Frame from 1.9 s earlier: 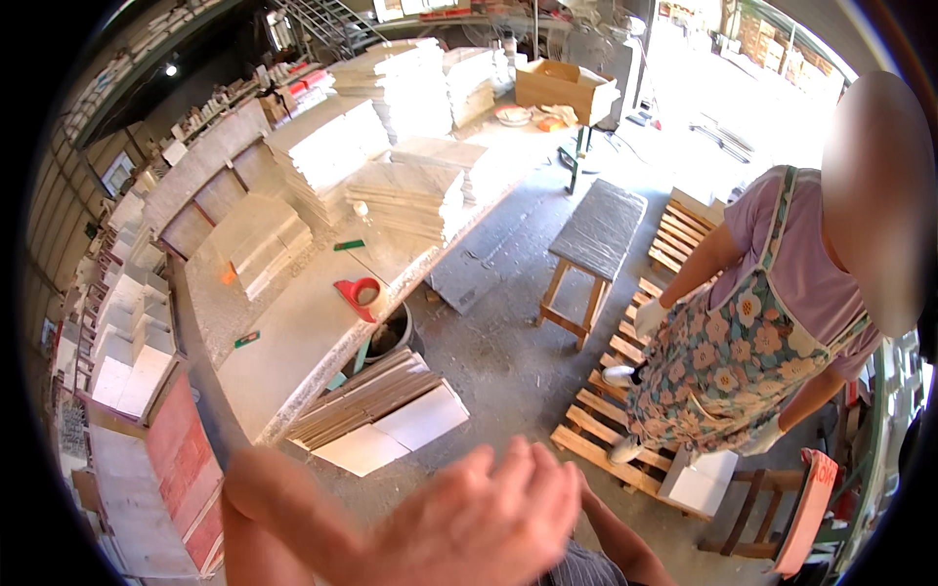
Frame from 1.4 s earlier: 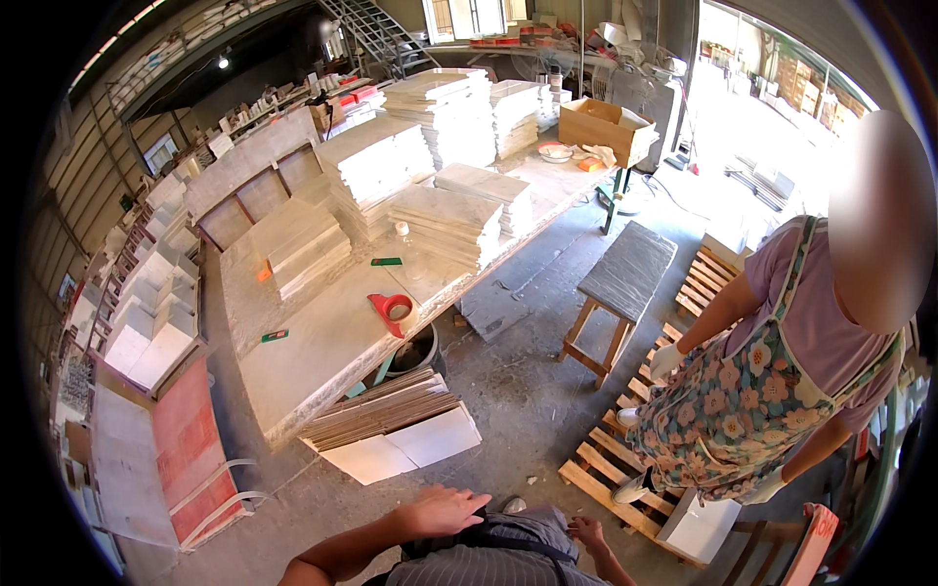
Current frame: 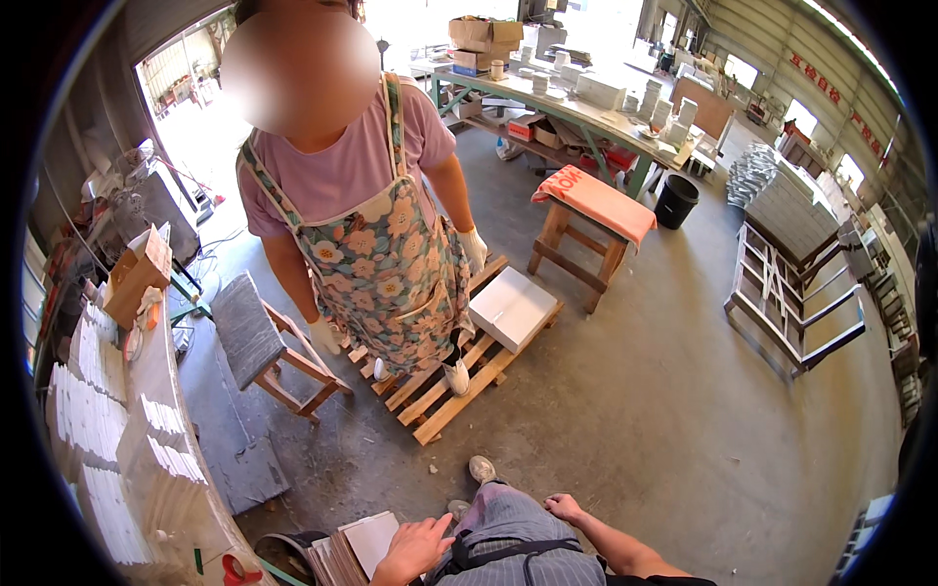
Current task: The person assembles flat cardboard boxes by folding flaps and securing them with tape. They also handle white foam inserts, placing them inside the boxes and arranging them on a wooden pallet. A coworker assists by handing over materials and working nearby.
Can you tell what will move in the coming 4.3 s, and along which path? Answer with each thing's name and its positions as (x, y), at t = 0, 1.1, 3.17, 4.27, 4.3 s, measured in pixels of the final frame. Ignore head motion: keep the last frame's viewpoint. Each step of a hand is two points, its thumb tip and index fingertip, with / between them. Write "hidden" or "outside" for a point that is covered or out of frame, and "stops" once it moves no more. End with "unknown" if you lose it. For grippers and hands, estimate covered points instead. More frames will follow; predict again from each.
left hand: (453, 539)/(447, 518) (438, 478)/(425, 466) (184, 416)/(171, 409) (202, 414)/(190, 415) (201, 414)/(190, 414)
right hand: (546, 500)/(545, 502) (501, 399)/(500, 402) (400, 403)/(400, 405) (402, 370)/(404, 373) (399, 369)/(401, 373)

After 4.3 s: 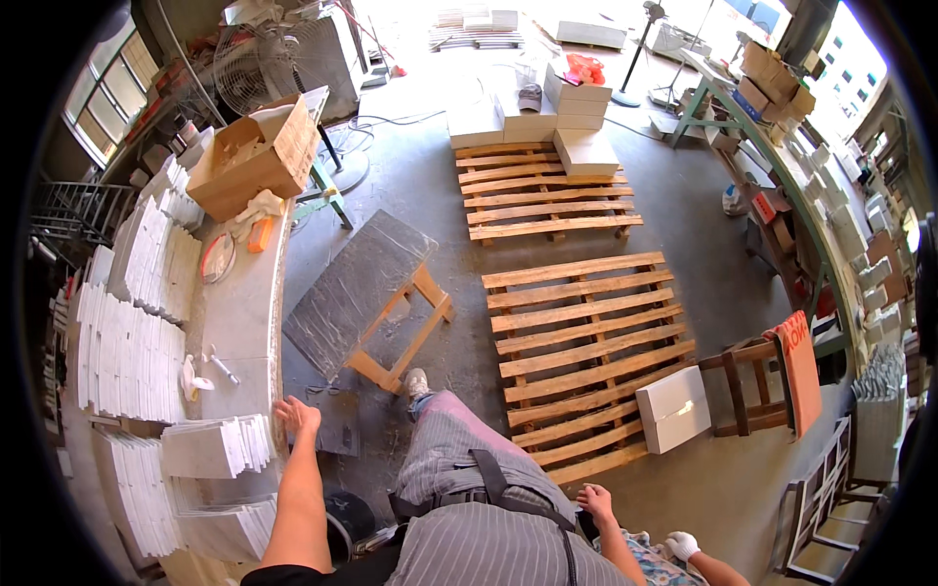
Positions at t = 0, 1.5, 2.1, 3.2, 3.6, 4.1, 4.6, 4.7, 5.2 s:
left hand: (304, 411)/(286, 400) (286, 293)/(275, 284) (440, 122)/(435, 109) (322, 89)/(319, 77) (309, 103)/(301, 99) (302, 105)/(290, 111) (294, 112)/(283, 118) (291, 115)/(280, 122) (286, 123)/(276, 131)
right hand: (584, 486)/(580, 484) (515, 240)/(512, 245) (422, 141)/(411, 155) (341, 70)/(333, 78) (267, 77)/(262, 86) (202, 112)/(200, 120) (190, 165)/(187, 167) (191, 172)/(187, 173) (187, 193)/(181, 192)

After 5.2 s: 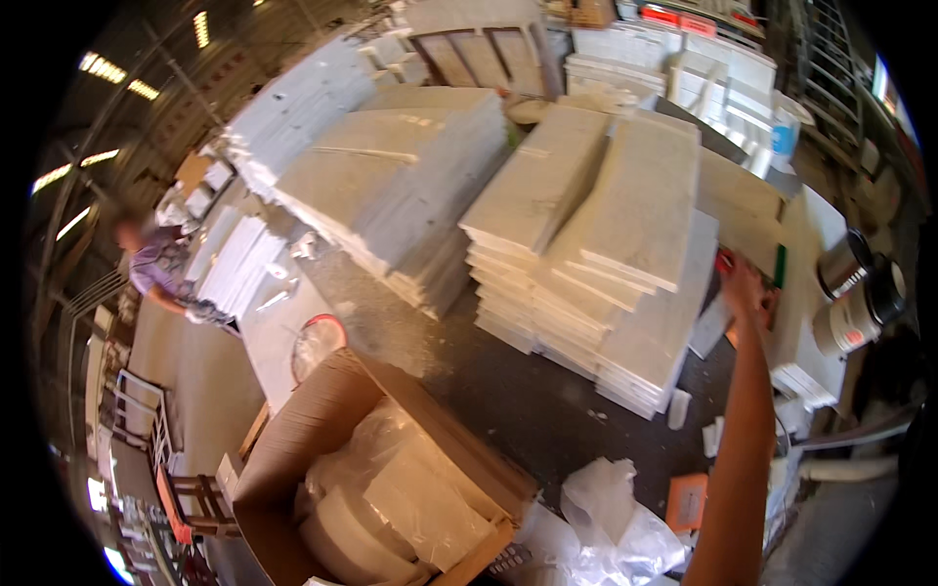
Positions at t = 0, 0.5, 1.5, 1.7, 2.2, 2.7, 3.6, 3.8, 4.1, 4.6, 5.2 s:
red tape measure: (724, 262) (637, 291) (116, 394) (95, 453) (195, 550) (196, 487) (177, 481) (167, 478) (146, 472) (149, 445) (161, 407)
left hand: outside/(365, 572) outside outside outside outside outside (172, 487)/(169, 481) (167, 481)/(167, 478) (151, 475)/(153, 477) (138, 450)/(139, 453) (166, 455)/(169, 459)
right hand: (737, 271)/(748, 253) (744, 260)/(758, 250) (113, 418)/(102, 379) (97, 478)/(90, 451) (190, 555)/(191, 541) (192, 491)/(195, 482) (182, 491)/(176, 473) (171, 487)/(167, 471) (148, 481)/(151, 473) (150, 447)/(154, 450) (166, 411)/(167, 413)

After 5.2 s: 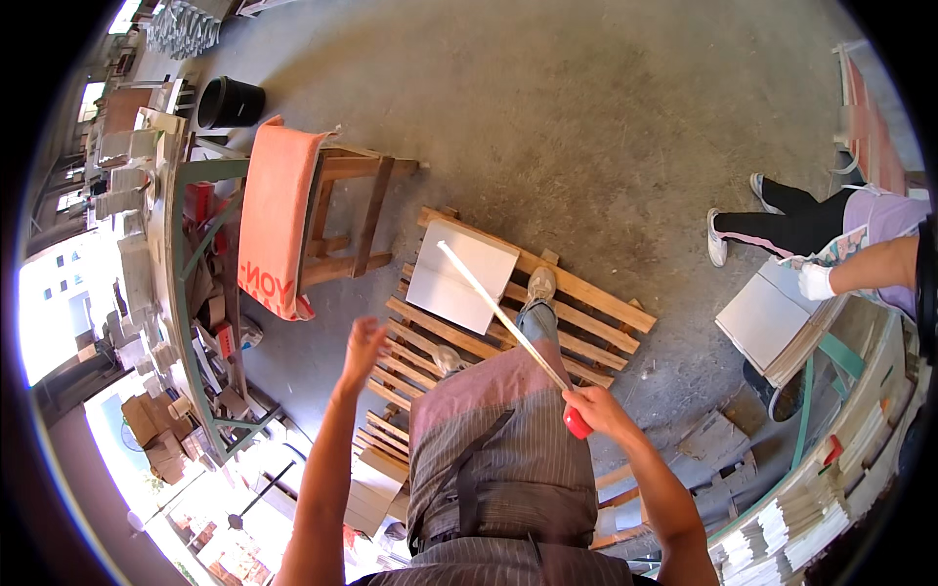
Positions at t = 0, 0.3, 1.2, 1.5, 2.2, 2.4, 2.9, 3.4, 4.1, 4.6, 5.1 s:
red tape measure: (577, 422) (549, 354) (495, 277) (492, 270) (462, 287) (460, 287) (455, 289) (452, 292) (453, 291) (456, 292) (465, 287)
left hand: (386, 331)/(382, 325) (424, 407)/(417, 394) (424, 414)/(415, 393) (423, 413)/(414, 392) (417, 411)/(409, 389) (417, 412)/(409, 389) (419, 409)/(411, 387) (427, 411)/(419, 392) (429, 410)/(420, 391) (427, 409)/(419, 390) (420, 408)/(412, 386)
right hand: (565, 395)/(567, 414) (543, 331)/(539, 354) (491, 270)/(484, 279) (489, 264)/(482, 274) (467, 278)/(460, 285) (468, 279)/(460, 286) (464, 280)/(457, 288) (463, 283)/(454, 293) (463, 283)/(453, 291) (465, 283)/(456, 291) (471, 278)/(463, 286)

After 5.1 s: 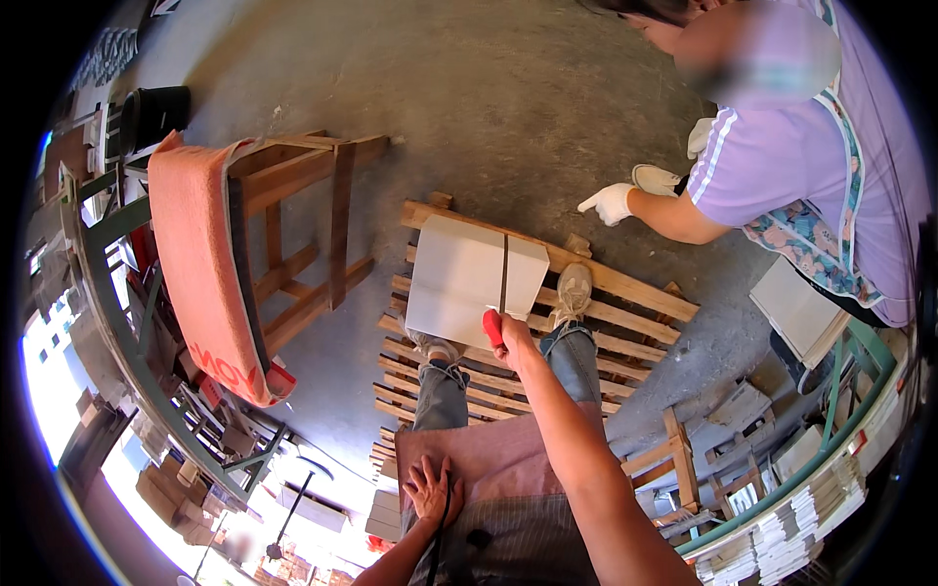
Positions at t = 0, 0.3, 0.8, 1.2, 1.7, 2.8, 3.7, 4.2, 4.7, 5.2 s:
red tape measure: (492, 328) (496, 327) (502, 321) (496, 325) (486, 320) (482, 356) (483, 368) (489, 364) (484, 363) (478, 367)
left hand: (462, 485)/(446, 459) (448, 487)/(432, 459) (428, 473)/(413, 446) (429, 462)/(417, 437) (396, 411)/(398, 391) (425, 300)/(435, 288) (477, 284)/(499, 265) (480, 287)/(501, 270) (477, 289)/(500, 272) (472, 294)/(499, 275)
right hand: (498, 314)/(489, 327) (496, 310)/(487, 325) (500, 307)/(490, 322) (504, 310)/(490, 321) (498, 310)/(486, 320) (495, 335)/(483, 353) (491, 345)/(476, 360) (492, 344)/(472, 357) stops

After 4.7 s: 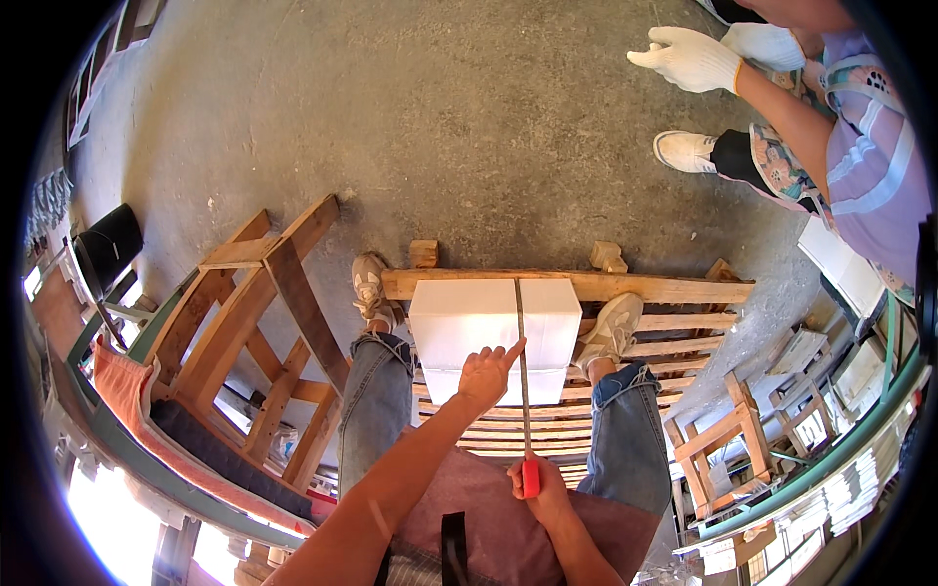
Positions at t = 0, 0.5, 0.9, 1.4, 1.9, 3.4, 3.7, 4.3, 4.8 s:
red tape measure: (529, 478) (523, 478) (522, 477) (517, 478) (503, 479) (405, 560) (531, 581) (468, 554) (508, 480)
left hand: (500, 367)/(521, 339) (495, 372)/(521, 340) (496, 373)/(520, 342) (493, 373)/(521, 338) (475, 386)/(488, 349) (394, 483)/(404, 462) (483, 498)/(497, 474) (336, 469)/(350, 453) (382, 483)/(378, 452)
right hand: (532, 451)/(511, 474) (529, 450)/(509, 473) (527, 449)/(508, 471) (526, 449)/(508, 471) (513, 452)/(496, 468) (409, 555)/(385, 544) (541, 581)/(534, 569) (492, 549)/(481, 539) (525, 468)/(511, 465)

